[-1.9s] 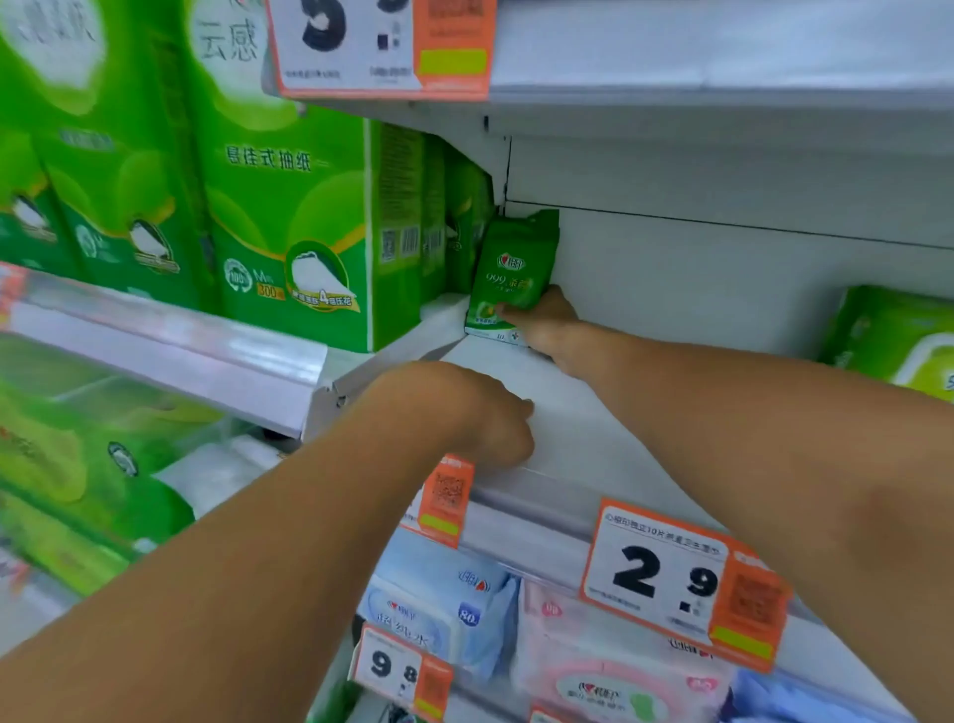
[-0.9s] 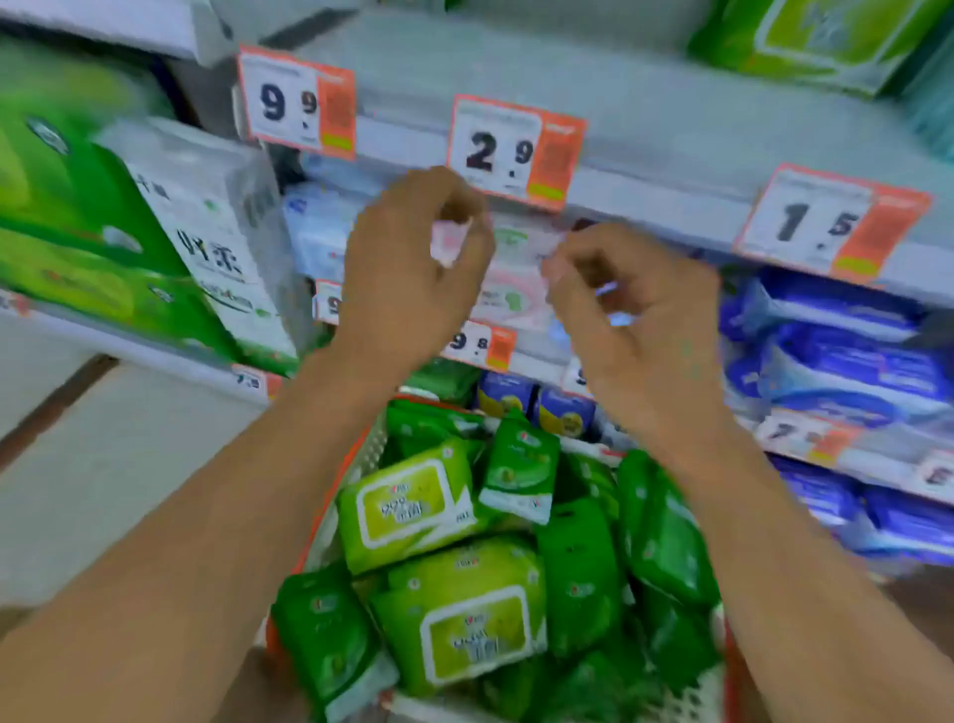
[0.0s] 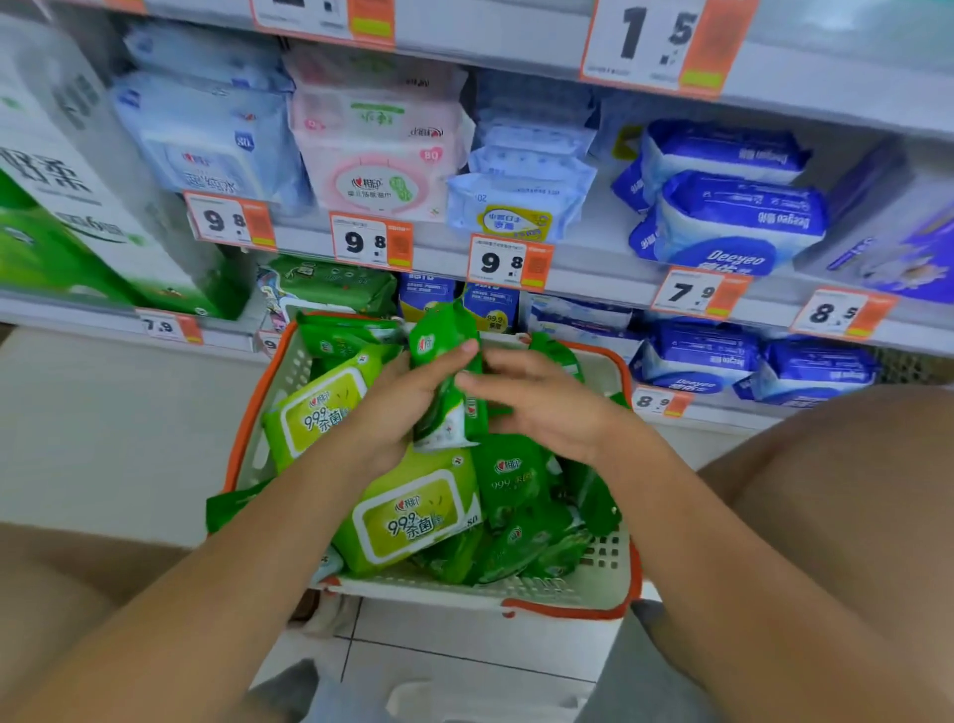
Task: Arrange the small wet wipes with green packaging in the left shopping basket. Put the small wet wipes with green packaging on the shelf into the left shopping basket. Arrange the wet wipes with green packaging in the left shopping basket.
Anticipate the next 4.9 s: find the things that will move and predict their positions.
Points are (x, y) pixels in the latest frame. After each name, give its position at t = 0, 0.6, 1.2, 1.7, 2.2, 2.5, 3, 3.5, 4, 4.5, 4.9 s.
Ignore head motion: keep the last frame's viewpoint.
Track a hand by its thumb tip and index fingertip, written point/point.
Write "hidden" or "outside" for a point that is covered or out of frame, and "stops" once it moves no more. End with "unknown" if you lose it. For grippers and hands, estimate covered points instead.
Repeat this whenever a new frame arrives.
small green wet wipe packs: (446, 379) (473, 357) (401, 385) (406, 322) (339, 188) outside outside outside hidden hidden hidden
large lime-green wet wipe pack: (320, 410) (320, 410) (320, 410) (320, 410) (320, 410) (320, 410) (320, 410) (320, 410) (320, 410) (336, 410) (339, 416)
left hand: (483, 355)/(475, 352) (428, 357)/(452, 356) (418, 404)/(363, 355) (384, 329)/(329, 305) (402, 189)/(400, 170) outside outside outside (398, 353)/(358, 296) (356, 461)/(281, 392) (335, 471)/(297, 390)
right hand: (458, 387)/(445, 371) (491, 323)/(483, 323) (438, 385)/(451, 367) (478, 296)/(461, 284) (340, 141)/(324, 104) outside outside outside (375, 313)/(382, 297) (354, 416)/(409, 394) (343, 422)/(409, 389)

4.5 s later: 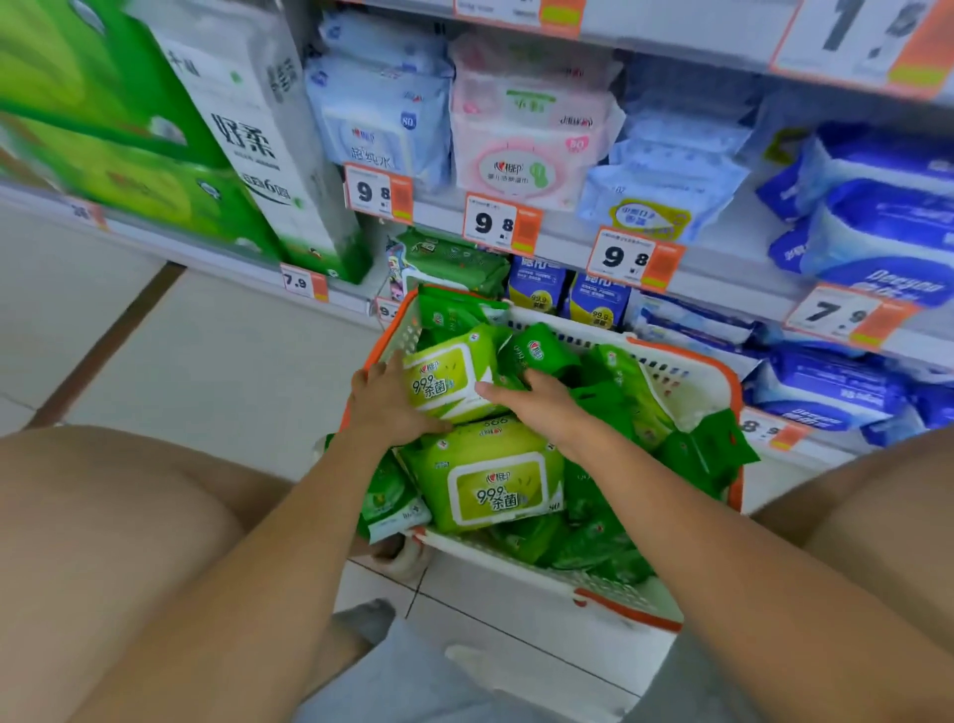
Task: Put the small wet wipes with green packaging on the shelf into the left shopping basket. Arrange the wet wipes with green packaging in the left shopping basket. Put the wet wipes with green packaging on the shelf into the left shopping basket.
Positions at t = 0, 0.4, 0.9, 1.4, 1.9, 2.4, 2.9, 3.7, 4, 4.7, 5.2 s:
large lime-green wet wipe pack: (450, 376) (449, 380) (529, 294) hidden outside outside hidden hidden hidden outside outside
large lime-green wet wipe pack: (489, 477) (489, 477) (489, 477) (489, 477) (489, 477) (489, 477) (489, 477) (492, 447) (508, 360) outside outside
left hand: (455, 427)/(397, 353) (435, 432)/(410, 353) (473, 293)/(435, 270) outside outside outside (551, 372)/(545, 330) (485, 466)/(456, 385) (487, 371)/(442, 302) outside outside
right hand: (468, 383)/(511, 375) (455, 387)/(510, 370) (565, 329)/(564, 306) outside outside outside (547, 393)/(568, 369) (536, 486)/(542, 401) (560, 388)/(575, 327) outside outside

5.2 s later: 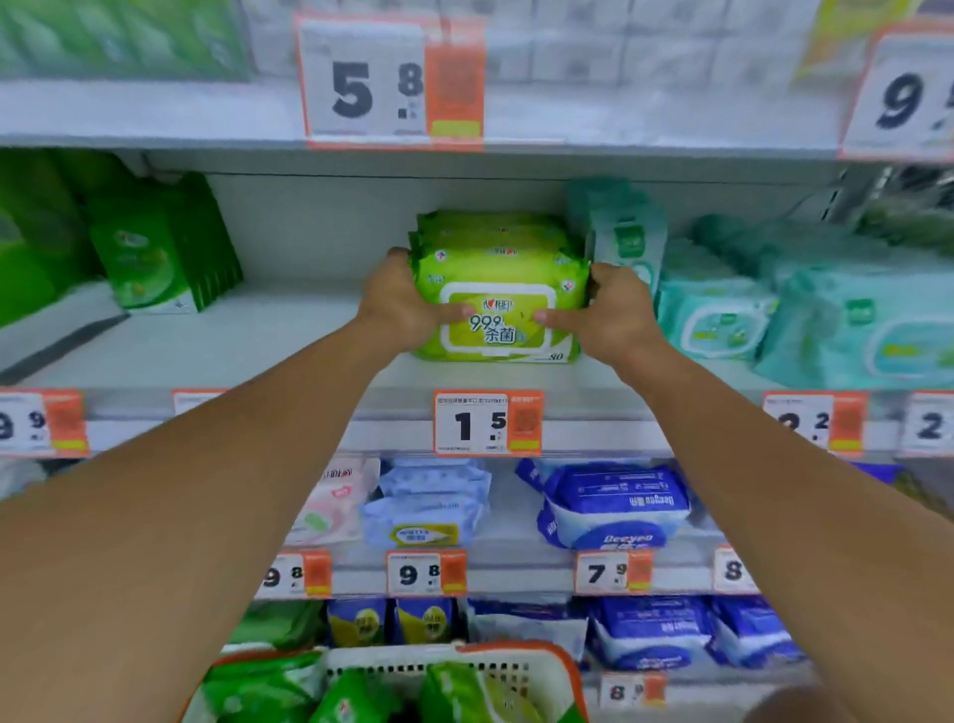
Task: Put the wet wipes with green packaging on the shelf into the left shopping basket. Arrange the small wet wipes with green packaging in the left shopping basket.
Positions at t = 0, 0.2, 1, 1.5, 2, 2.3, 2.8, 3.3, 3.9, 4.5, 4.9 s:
large lime-green wet wipe pack: (499, 306) (500, 310) hidden hidden hidden hidden hidden hidden (496, 270) stops
small green wet wipe packs: hidden hidden outside outside outside outside outside outside (293, 674) (201, 621) (56, 295)
left hand: (475, 310)/(429, 269) (459, 297)/(403, 265) outside outside outside outside outside outside/(282, 716) (290, 588)/(302, 572) (242, 556)/(256, 514) (38, 419)/(41, 365)
right hand: (530, 322)/(560, 300) (540, 315)/(580, 303) outside outside outside outside (377, 708)/(384, 711) outside (314, 600)/(315, 542) (204, 626)/(204, 569) (80, 301)/(96, 291)

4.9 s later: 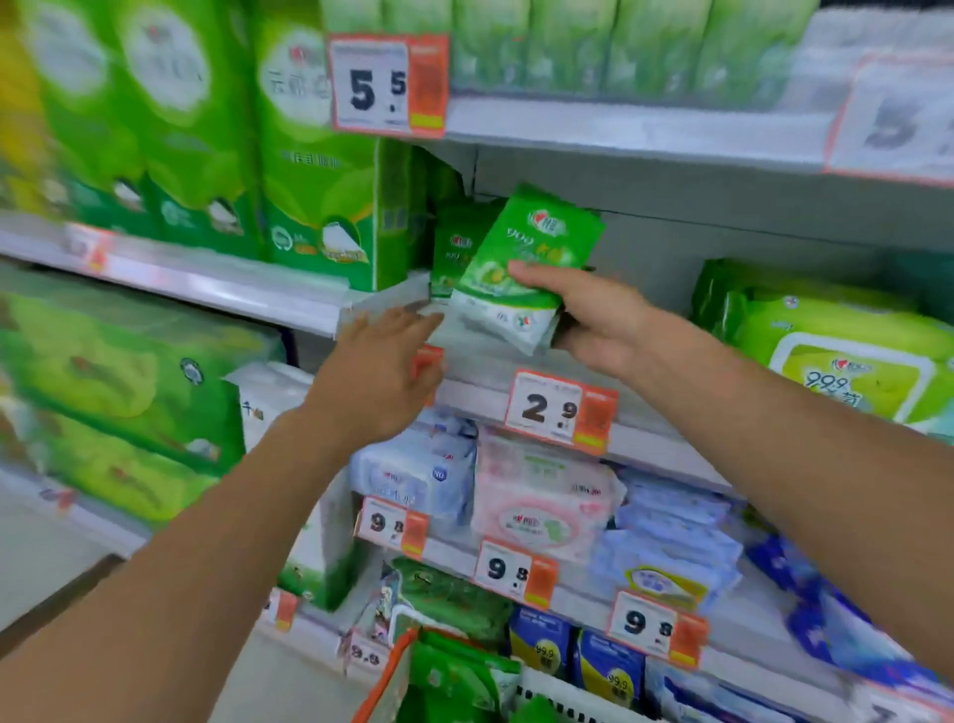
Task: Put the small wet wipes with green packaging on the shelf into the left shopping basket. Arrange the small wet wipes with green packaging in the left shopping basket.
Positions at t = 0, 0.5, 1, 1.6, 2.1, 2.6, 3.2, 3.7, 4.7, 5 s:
small green wet wipe packs: (525, 268) (450, 265) (446, 268) (436, 274) (420, 304) (441, 272) (438, 274) (447, 272) stops
left hand: (440, 364)/(430, 323) (462, 392)/(433, 360) (463, 391)/(440, 353) (462, 394)/(443, 351) (456, 393)/(435, 332) (453, 394)/(426, 338) (452, 394)/(422, 341) (460, 392)/(431, 322) outside outside
right hand: (504, 278)/(502, 273) (437, 272)/(473, 276) (418, 241)/(484, 228) (418, 237)/(467, 248) (450, 336)/(427, 302) (445, 274)/(463, 274) (441, 275)/(470, 282) (471, 281)/(503, 284) outside outside

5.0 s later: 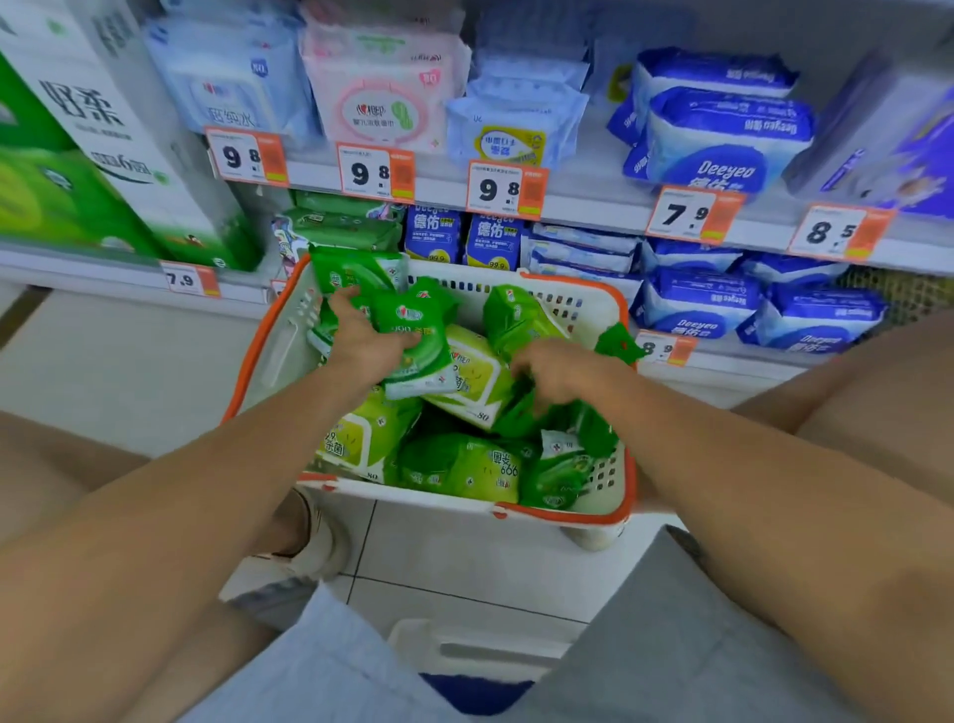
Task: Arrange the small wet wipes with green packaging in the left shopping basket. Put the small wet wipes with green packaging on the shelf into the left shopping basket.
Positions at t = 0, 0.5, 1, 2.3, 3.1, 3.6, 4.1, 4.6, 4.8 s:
small green wet wipe packs: (413, 340) (466, 344) (425, 349) (373, 134) outside outside hidden hidden hidden
small green wet wipe packs: hidden hidden hidden hidden hidden hidden (543, 433) (541, 435) (536, 411)
left hand: (419, 335)/(364, 289) (419, 269)/(448, 299) (431, 337)/(394, 273) (360, 94)/(356, 93) outside outside (469, 366)/(473, 344) (480, 443)/(479, 407) (498, 421)/(494, 334)
right hand: (537, 415)/(518, 380) (496, 297)/(498, 296) (563, 472)/(550, 446) (392, 137)/(374, 127) outside outside (515, 396)/(522, 379) (521, 486)/(516, 405) (536, 414)/(521, 393)

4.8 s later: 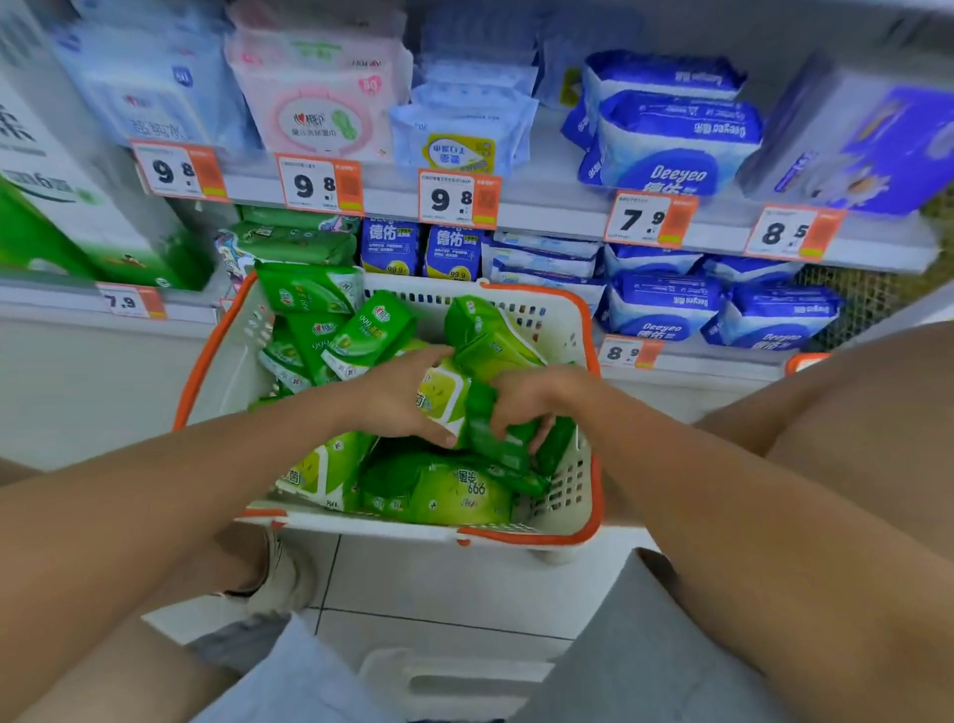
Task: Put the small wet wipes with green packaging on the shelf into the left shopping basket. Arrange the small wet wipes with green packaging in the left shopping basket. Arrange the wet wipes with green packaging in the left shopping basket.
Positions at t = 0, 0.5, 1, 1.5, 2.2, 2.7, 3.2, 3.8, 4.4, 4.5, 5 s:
small green wet wipe packs: (499, 429) (410, 349) (392, 339) (344, 181) outside outside outside outside hidden hidden hidden
large lime-green wet wipe pack: (492, 340) (492, 340) (492, 340) (492, 340) (492, 340) (492, 340) (492, 340) (492, 340) (476, 334) (477, 334) (411, 359)
left hand: (458, 444)/(453, 351) (432, 368)/(419, 332) (323, 289)/(390, 310) (348, 196)/(363, 166) outside outside outside (338, 222)/(335, 202) (398, 383)/(388, 333) (408, 377)/(398, 340) (430, 319)/(424, 358)
right hand: (500, 432)/(486, 409) (576, 442)/(556, 397) (467, 324)/(474, 330) (366, 49)/(379, 79) outside outside outside (373, 203)/(357, 175) (451, 389)/(492, 322) (456, 379)/(491, 318) (403, 406)/(415, 330)

